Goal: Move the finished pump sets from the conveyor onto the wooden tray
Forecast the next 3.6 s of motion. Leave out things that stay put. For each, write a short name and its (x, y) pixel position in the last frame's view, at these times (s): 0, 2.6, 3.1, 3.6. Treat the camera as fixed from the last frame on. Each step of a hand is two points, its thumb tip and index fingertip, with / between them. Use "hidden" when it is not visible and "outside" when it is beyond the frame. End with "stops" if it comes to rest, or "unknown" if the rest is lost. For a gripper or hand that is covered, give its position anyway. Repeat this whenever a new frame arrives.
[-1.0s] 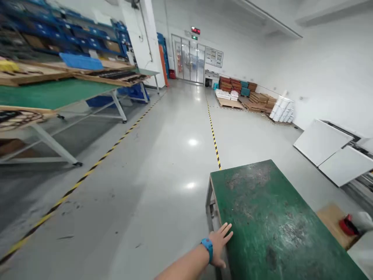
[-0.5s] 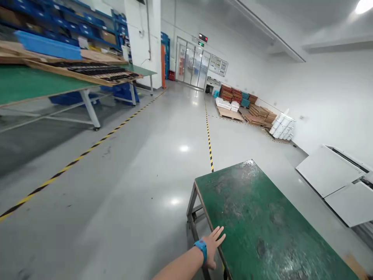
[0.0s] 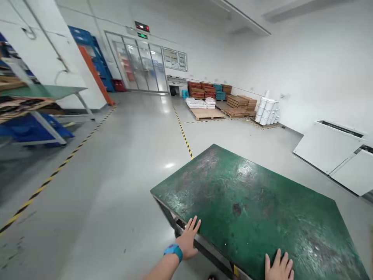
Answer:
green-topped metal table: (251, 214) (235, 194) (224, 196) (228, 186)
right hand: (264, 255)/(270, 247) (243, 231)/(249, 222) (225, 239)/(234, 228) (231, 224)/(237, 216)

